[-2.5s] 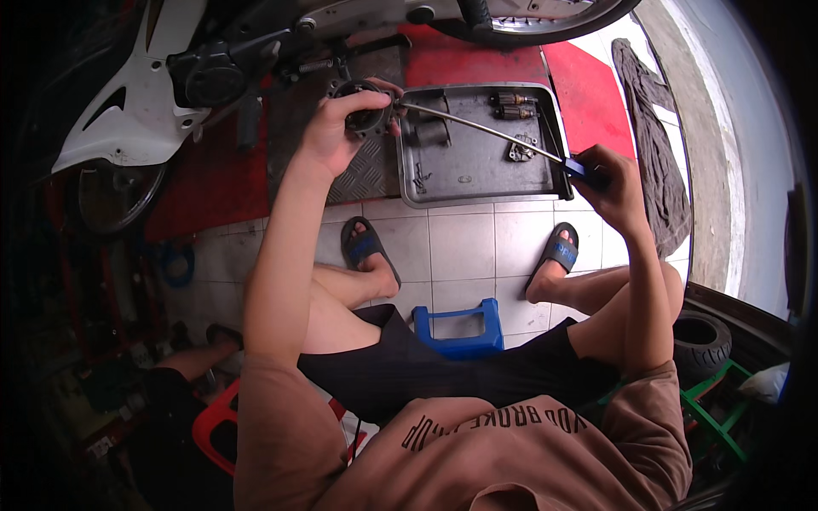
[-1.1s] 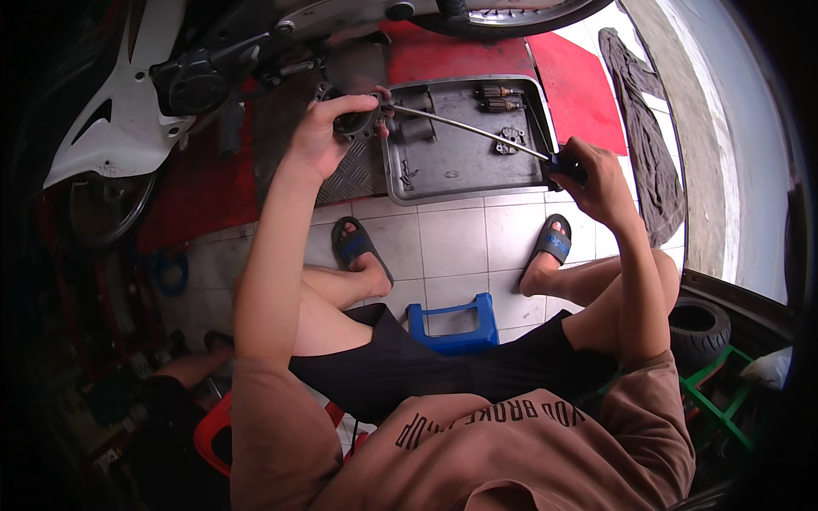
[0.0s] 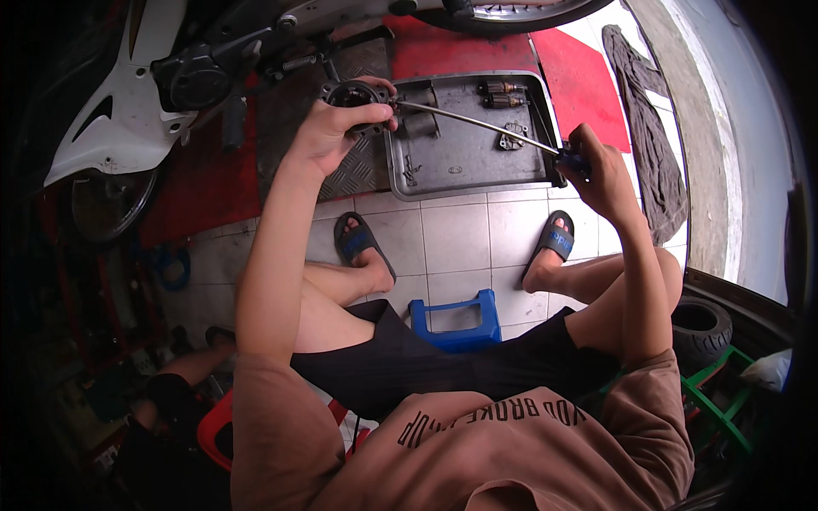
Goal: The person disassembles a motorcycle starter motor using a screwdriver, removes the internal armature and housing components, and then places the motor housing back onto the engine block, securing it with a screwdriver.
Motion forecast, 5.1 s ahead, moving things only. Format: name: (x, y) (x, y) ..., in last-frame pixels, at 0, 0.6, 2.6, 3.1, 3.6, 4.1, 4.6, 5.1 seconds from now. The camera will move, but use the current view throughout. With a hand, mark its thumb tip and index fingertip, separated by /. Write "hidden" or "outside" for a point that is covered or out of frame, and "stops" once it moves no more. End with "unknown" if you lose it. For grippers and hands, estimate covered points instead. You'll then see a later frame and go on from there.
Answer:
long blue-handled screwdriver: (498, 130) (494, 128) (475, 174) (476, 182) (472, 182) (474, 177) (476, 176) (473, 167)
round starter motor end cap with brushes: (357, 106) (351, 108) (385, 165) (389, 170) (390, 172) (391, 176) (381, 165) (381, 148)
left hand: (387, 114)/(391, 90) (381, 112)/(385, 90) (402, 161)/(400, 153) (400, 152)/(402, 159) (401, 157)/(401, 163) (405, 162)/(403, 167) (395, 150)/(394, 156) (381, 123)/(389, 128)
right hand: (566, 166)/(575, 150) (561, 169)/(565, 145) (523, 191)/(525, 176) (518, 198)/(515, 187) (518, 195)/(519, 186) (519, 193)/(517, 189) (522, 193)/(521, 179) (524, 188)/(521, 173)

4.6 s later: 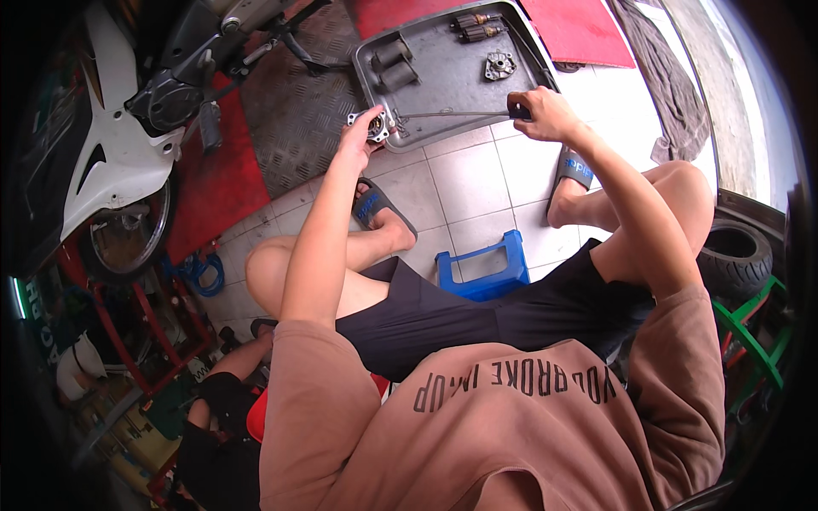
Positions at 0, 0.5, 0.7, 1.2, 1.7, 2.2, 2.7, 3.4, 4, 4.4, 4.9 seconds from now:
long blue-handled screwdriver: (468, 114) (457, 104) (459, 103) (460, 107) (453, 99) (456, 104) (459, 109) (465, 117) (473, 116) stops
round starter motor end cap with brushes: (371, 125) (361, 108) (359, 107) (359, 109) (351, 108) (352, 114) (354, 116) (368, 125) (376, 126) stops
left hand: (380, 107)/(382, 113) (354, 84)/(364, 87) (351, 83)/(362, 87) (354, 84)/(364, 85) (351, 82)/(360, 85) (352, 90)/(363, 93) (353, 92)/(363, 96) (365, 103)/(373, 107) (373, 104)/(382, 109) stops
right hand: (521, 122)/(517, 108) (517, 114)/(511, 100) (519, 114)/(514, 101) (516, 114)/(518, 108) (513, 108)/(510, 98) (522, 111)/(528, 97) (518, 116)/(518, 93) (529, 126)/(527, 105) (530, 122)/(531, 99) (530, 121)/(535, 99) (539, 119)/(537, 100)

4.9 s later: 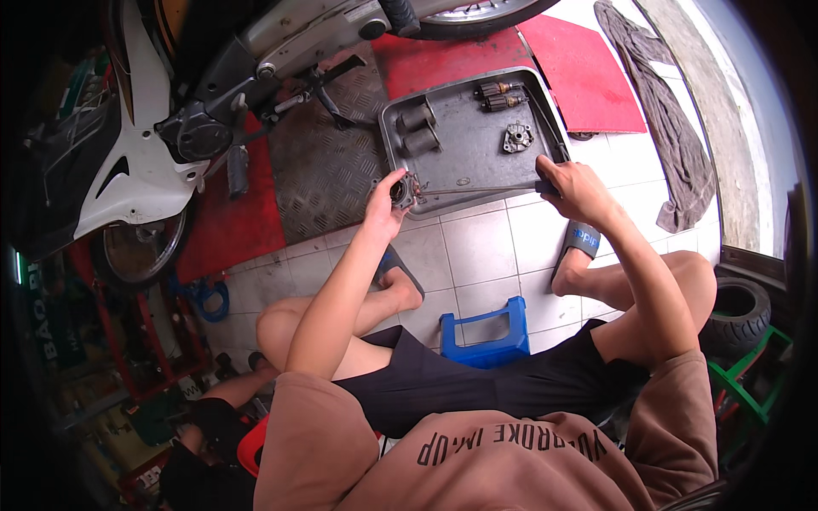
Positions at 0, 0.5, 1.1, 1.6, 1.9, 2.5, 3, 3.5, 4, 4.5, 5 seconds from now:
long blue-handled screwdriver: (491, 189) (490, 188) (489, 185) (488, 186) (489, 185) (489, 182) (490, 190) (489, 179) (465, 137) (475, 135) (478, 137)
round starter motor end cap with brushes: (400, 190) (398, 189) (398, 187) (398, 187) (397, 186) (396, 188) (399, 191) (400, 189) (448, 193) (456, 198) (456, 200)
left hand: (401, 169)/(407, 174) (399, 168)/(403, 171) (400, 167)/(405, 171) (398, 165)/(403, 168) (399, 164)/(403, 167) (403, 167)/(400, 170) (410, 174)/(406, 179) (408, 172)/(404, 175) (458, 167)/(458, 169) (471, 176)/(473, 176) (471, 178)/(472, 178)
right hand: (552, 194)/(551, 176) (547, 196)/(545, 176) (544, 195)/(547, 176) (552, 191)/(551, 174) (550, 188)/(548, 172) (551, 186)/(548, 177) (546, 191)/(547, 187) (541, 190)/(547, 183) (479, 202)/(482, 195) (478, 203)/(485, 197) (478, 205)/(487, 200)

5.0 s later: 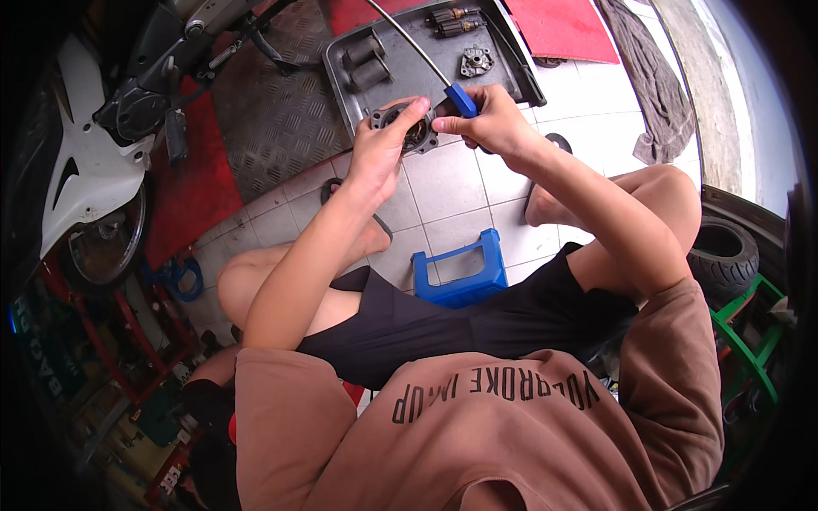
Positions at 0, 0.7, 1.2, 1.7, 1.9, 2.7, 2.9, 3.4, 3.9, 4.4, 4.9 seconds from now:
long blue-handled screwdriver: (426, 57) (462, 43) (427, 76) (433, 67) (444, 39) (438, 43) (447, 36) (495, 28) (516, 26) (545, 24) (563, 35)
round starter motor end cap with brushes: (406, 126) (348, 111) (353, 130) (357, 119) (381, 116) (410, 114) (380, 107) (434, 97) (490, 92) (495, 81) (495, 81)
left hand: (421, 101)/(423, 102) (353, 81)/(357, 85) (362, 102)/(365, 105) (362, 89)/(368, 93) (381, 86)/(393, 89) (407, 83)/(427, 86) (391, 78)/(396, 84) (429, 85)/(419, 91) (472, 87)/(455, 83) (267, 150)/(267, 139) (183, 233)/(181, 217)
right hand: (431, 129)/(442, 124) (473, 98)/(484, 96) (445, 103)/(451, 102) (449, 104)/(467, 117) (450, 93)/(463, 108) (449, 99)/(461, 109) (484, 86)/(494, 91) (561, 62)/(562, 51) (573, 59)/(566, 47) (598, 61)/(606, 61) (610, 63)/(620, 69)

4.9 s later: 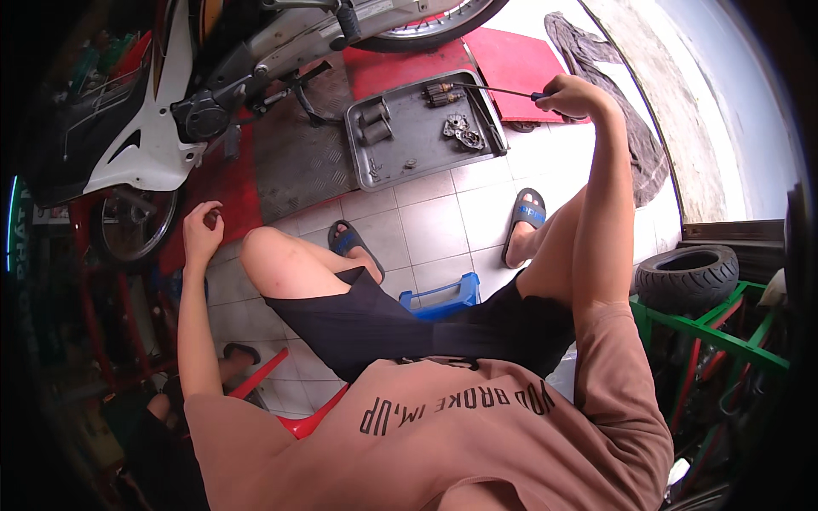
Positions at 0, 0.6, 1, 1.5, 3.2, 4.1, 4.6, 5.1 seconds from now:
long blue-handled screwdriver: (506, 92) (502, 106) (466, 106) (456, 89) (432, 135) (431, 129) (469, 96) (470, 98)
left hand: (220, 215)/(222, 202) (228, 249)/(226, 233) (359, 162)/(360, 152) (415, 174)/(415, 163) (374, 153)/(374, 143) (374, 154)/(375, 144) (376, 158)/(377, 149) (374, 164)/(373, 155)
right hand: (542, 105)/(553, 110) (535, 114)/(546, 117) (499, 106)/(512, 108) (480, 91)/(492, 91) (459, 122)/(451, 123) (459, 121)/(452, 122) (487, 89)/(499, 91) (483, 84)/(486, 85)

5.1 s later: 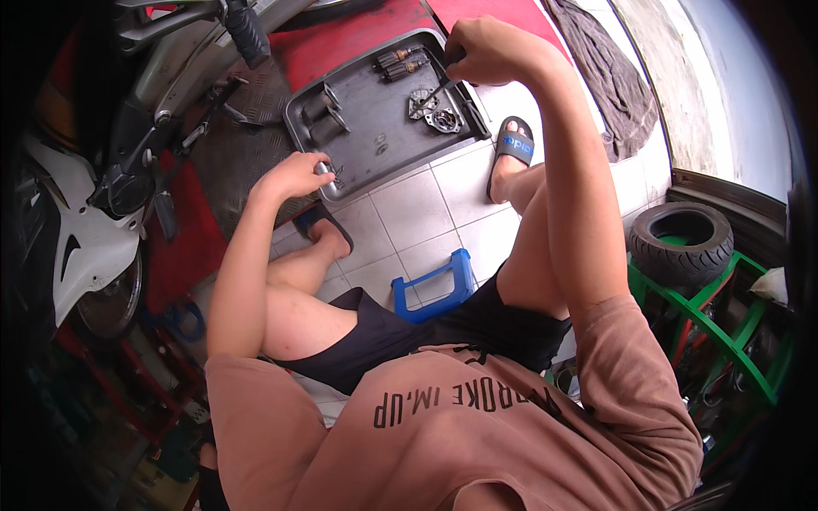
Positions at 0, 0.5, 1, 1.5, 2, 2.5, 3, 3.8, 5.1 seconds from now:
long blue-handled screwdriver: (442, 88) (459, 70) outside (474, 10) outside (408, 39) (407, 46) (443, 19) (365, 58)
round starter motor end cap with brushes: (444, 120) (444, 120) (447, 119) (405, 119) (295, 137) (315, 112) (330, 94) (389, 62) (308, 156)
small dark screw: (381, 149) (381, 149) (381, 149) (381, 149) (381, 149) hidden hidden (383, 145) (261, 133)
left hand: (332, 177)/(327, 161) (355, 163)/(351, 150) (438, 124)/(427, 133) (401, 122)/(396, 108) (312, 131)/(306, 110) (342, 105)/(341, 89) (350, 106)/(342, 79) (387, 151)/(379, 141) (296, 134)/(303, 101)
right hand: (459, 70)/(461, 65) (466, 50)/(472, 47) (471, 2)/outside outside (603, 12)/(591, 1) (355, 92)/(368, 77) (354, 89)/(375, 70) (395, 61)/(407, 48) (366, 155)/(363, 119)

